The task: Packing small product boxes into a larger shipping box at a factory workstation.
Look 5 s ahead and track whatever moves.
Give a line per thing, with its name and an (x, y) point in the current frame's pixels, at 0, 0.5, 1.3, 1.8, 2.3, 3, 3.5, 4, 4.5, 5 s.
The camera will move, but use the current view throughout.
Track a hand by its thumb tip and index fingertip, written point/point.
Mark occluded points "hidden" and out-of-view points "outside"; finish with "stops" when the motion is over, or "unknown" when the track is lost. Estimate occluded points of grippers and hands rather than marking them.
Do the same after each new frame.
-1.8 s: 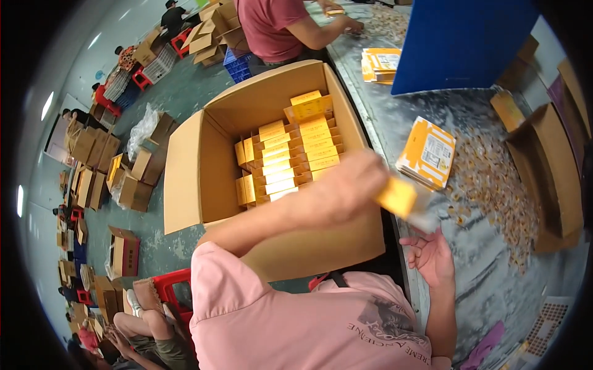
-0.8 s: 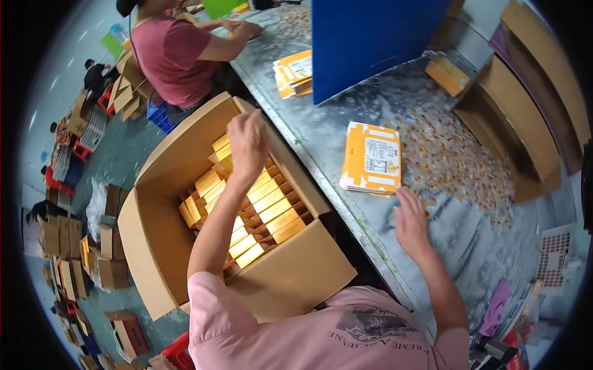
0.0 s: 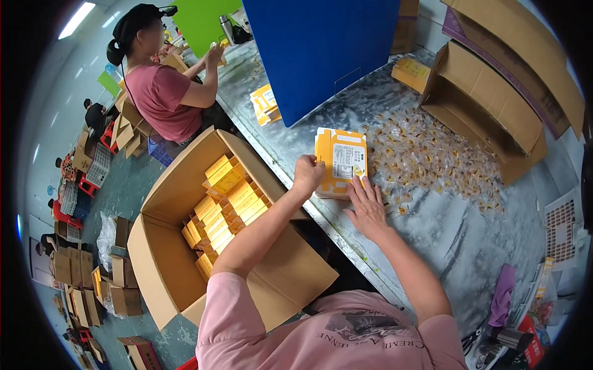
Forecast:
small yellow product box: (341, 161) (348, 164) (417, 261) (406, 280) (404, 288) (403, 260) (402, 267) (390, 273) (381, 269) (381, 267)
bunch of clear-wrapped yellow candies: hidden hidden hidden hidden hidden (468, 203) (431, 229) (438, 232) (424, 252) (423, 251)
left hand: (321, 161)/(317, 161) (328, 166)/(324, 171) (408, 252)/(402, 227) (400, 251)/(395, 262) (405, 268)/(398, 268) (380, 265)/(380, 237) (383, 299)/(410, 257) (370, 293)/(397, 251) (368, 295)/(375, 244) (370, 292)/(373, 243)
right hand: (348, 211)/(350, 185) (362, 201)/(377, 177) (425, 264)/(442, 247) (427, 266)/(423, 268) (408, 273)/(411, 271) (456, 198)/(463, 198) (469, 214)/(472, 206) (455, 235)/(460, 221) (462, 265)/(468, 255) (430, 279)/(437, 270)

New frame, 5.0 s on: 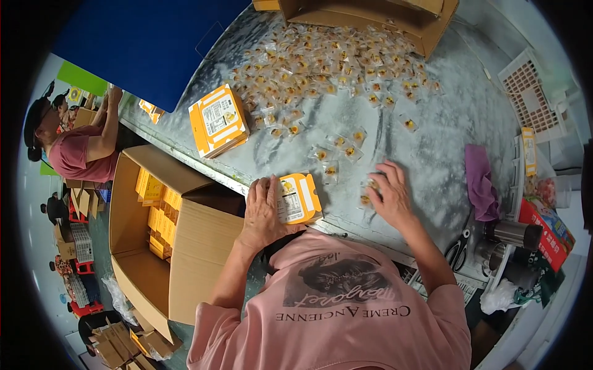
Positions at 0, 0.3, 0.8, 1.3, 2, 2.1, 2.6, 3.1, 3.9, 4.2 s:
small yellow product box: (294, 199) (295, 198) (293, 198) (296, 181) (320, 183) (321, 181) (310, 175) (310, 161) (353, 194) (343, 197)
bunch of clear-wrapped yellow candies: (345, 162) (346, 163) (344, 159) (344, 181) (364, 178) (363, 179) (352, 158) hidden hidden hidden
left hand: (302, 228)/(274, 177) (301, 228)/(275, 177) (303, 226)/(274, 177) (301, 212)/(282, 156) (319, 215)/(314, 157) (322, 213)/(313, 155) (315, 204)/(296, 152) (317, 190)/(280, 145) (324, 178)/(330, 180) (316, 168)/(318, 165)
right hand: (370, 190)/(372, 178) (377, 191)/(381, 178) (345, 169)/(354, 140) (339, 204)/(333, 175) (370, 207)/(383, 170) (369, 201)/(382, 172) (363, 152)/(357, 138) (357, 183)/(362, 164) (383, 178)/(371, 168) (364, 181)/(363, 166)

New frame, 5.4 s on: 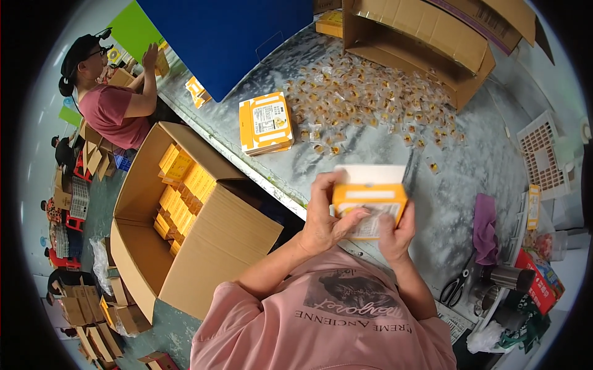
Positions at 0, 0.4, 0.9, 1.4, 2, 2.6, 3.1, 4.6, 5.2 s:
small yellow product box: (369, 205) (352, 189) (167, 154) (180, 166) stops
small yellow product box: (265, 121) (265, 121) (265, 121) (265, 121) (265, 121) (266, 114) (328, 167) (363, 237) (361, 221)
left hand: (366, 212)/(342, 173) (324, 184)/(310, 143) (175, 173)/(156, 152) (184, 170)/(178, 163) (222, 125)/(219, 115) (251, 120)/(246, 118) (313, 168)/(302, 167) (361, 247)/(352, 210) (359, 230)/(341, 196)
right hand: (384, 212)/(393, 192) (369, 181)/(355, 178) (345, 178)/(329, 187) (344, 185)/(339, 190) (288, 154)/(282, 130) (283, 157)/(282, 129) (344, 170)/(348, 160) (373, 229)/(366, 226) (406, 202)/(383, 195)

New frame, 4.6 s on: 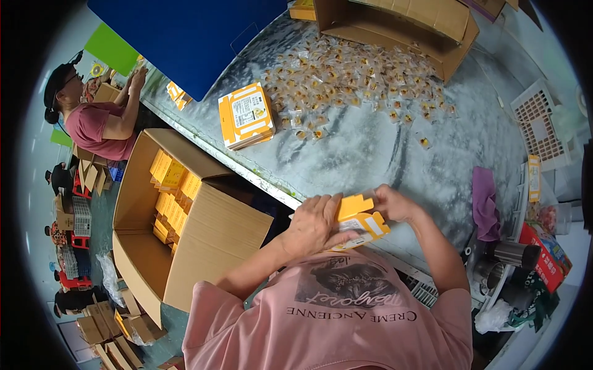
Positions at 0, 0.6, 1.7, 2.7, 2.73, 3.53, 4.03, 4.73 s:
small yellow product box: (354, 222) (352, 206) (340, 222) (327, 196) (326, 196) (321, 195) (323, 197) (336, 194)
bunch of clear-wrapped yellow candies: hidden hidden hidden (409, 161) (407, 165) (406, 175) (420, 190) (405, 198)
left hand: (352, 233)/(339, 196) (349, 216)/(327, 183) (314, 191)/(316, 197) (319, 230)/(330, 182) (319, 230)/(329, 181) (325, 228)/(316, 177) (325, 229)/(316, 178) (335, 223)/(331, 172)
right hand: (365, 212)/(358, 210) (398, 182)/(373, 176) (351, 206)/(352, 196) (418, 152)/(417, 138) (417, 156)/(416, 141) (401, 143)/(403, 129) (438, 112)/(442, 107) (399, 196)/(400, 173)

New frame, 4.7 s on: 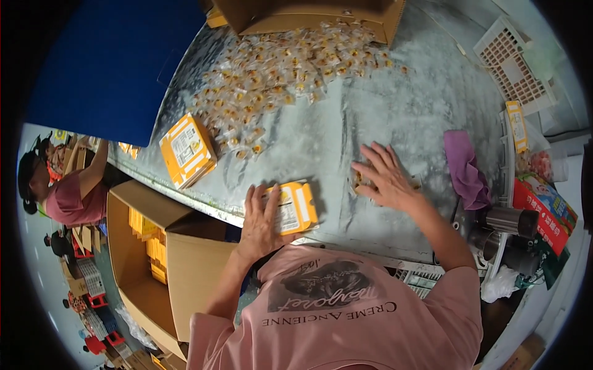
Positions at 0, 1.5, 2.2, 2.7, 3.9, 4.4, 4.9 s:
small yellow product box: (289, 208) (282, 197) (293, 194) (305, 186) (303, 218) (291, 221) (118, 247)
bunch of clear-wrapped yellow candies: (372, 183) (317, 182) hidden hidden hidden hidden hidden
left hand: (300, 235)/(278, 187) (297, 220)/(268, 177) (305, 219)/(280, 173) (320, 217)/(268, 185) (296, 213)/(281, 196) (263, 236)/(267, 212) (132, 252)/(119, 252)
right hand: (362, 187)/(357, 162) (324, 167)/(314, 158) (327, 178)/(321, 171) (319, 200)/(341, 164) (322, 223)/(330, 201) (311, 187)/(298, 191) (287, 183)/(283, 192)

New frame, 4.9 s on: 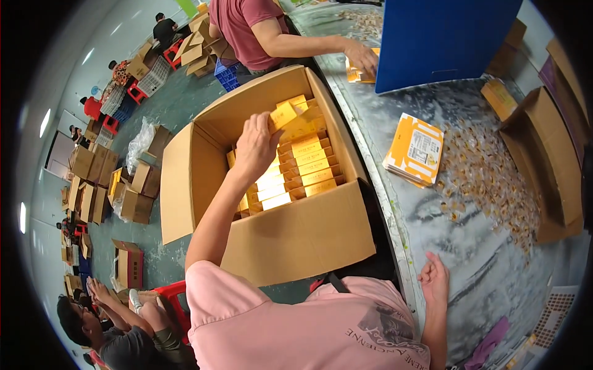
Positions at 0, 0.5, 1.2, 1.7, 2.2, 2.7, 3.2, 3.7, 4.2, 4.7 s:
small yellow product box: (283, 116) (302, 125) (299, 131) stops
small yellow product box: (416, 149) (416, 149) (414, 148) (416, 146) (421, 144) (440, 227) (440, 276) (424, 299) (419, 288) (413, 279)
left hand: (280, 135)/(270, 117) (300, 137)/(296, 121) (396, 142)/(390, 143) (401, 138)/(394, 132) (408, 131)/(401, 136) (430, 208)/(420, 208) (440, 249)/(432, 247) (446, 272)/(439, 268) (429, 288)/(432, 255) (415, 262)/(416, 255)
right hand: (440, 254)/(428, 254) (433, 256)/(426, 255) (398, 195)/(409, 169) (395, 197)/(408, 167) (397, 195)/(413, 167) (442, 237)/(448, 232) (466, 284)/(462, 277) (460, 291)/(451, 290) (439, 284)/(437, 277) (438, 260)/(439, 246)

